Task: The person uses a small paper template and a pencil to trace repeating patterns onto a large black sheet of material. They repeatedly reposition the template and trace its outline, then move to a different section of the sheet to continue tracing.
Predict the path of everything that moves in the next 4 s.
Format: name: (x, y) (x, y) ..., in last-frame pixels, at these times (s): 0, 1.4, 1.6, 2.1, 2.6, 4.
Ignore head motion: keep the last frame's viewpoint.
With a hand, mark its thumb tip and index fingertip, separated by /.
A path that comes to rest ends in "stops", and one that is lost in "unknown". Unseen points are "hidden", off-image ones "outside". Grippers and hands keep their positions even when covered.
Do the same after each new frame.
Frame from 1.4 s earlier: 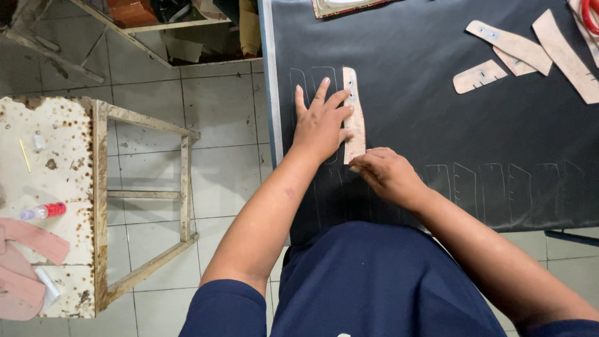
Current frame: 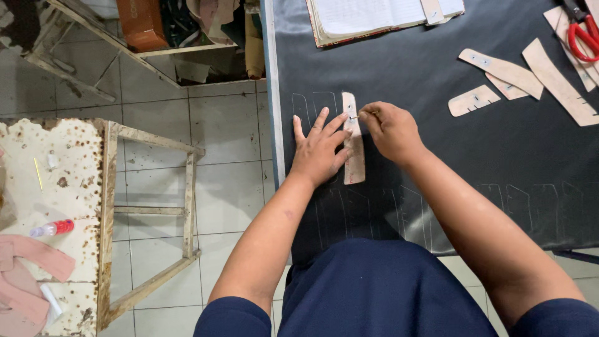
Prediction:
long pale pink paper template: (353, 138) (382, 139) (377, 139) stops
thin yellow pencil: (358, 116) (405, 148) (397, 150) (397, 156) (396, 155) (394, 132)
left hand: (349, 153)/(348, 137) (376, 174)/(368, 132) (373, 174)/(367, 134) (374, 175)/(369, 137) (374, 173)/(370, 136) (379, 170)/(373, 152)
right hand: (363, 114)/(365, 110) (390, 155)/(389, 151) (385, 156)/(388, 146) (387, 169)/(388, 142) (386, 169)/(387, 141) (395, 135)/(394, 134)

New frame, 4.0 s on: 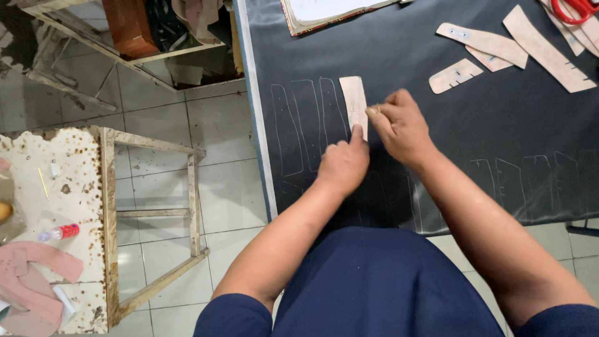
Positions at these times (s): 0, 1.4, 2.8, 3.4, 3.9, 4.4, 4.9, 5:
thin yellow pencil: (371, 110) (363, 70) (365, 170) (365, 126) (368, 142) (368, 154) (411, 121) (414, 116)
left hand: (362, 152)/(357, 134) (359, 136)/(363, 109) (359, 152)/(359, 133) (354, 133)/(355, 129) (356, 139)/(355, 130) (355, 142)/(357, 128) (366, 142)/(358, 110) (368, 141)/(358, 110)
right hand: (371, 113)/(371, 113) (364, 66)/(365, 63) (369, 174)/(368, 168) (367, 127)/(370, 124) (373, 145)/(371, 140) (373, 158)/(373, 153) (402, 136)/(412, 109) (399, 135)/(412, 98)

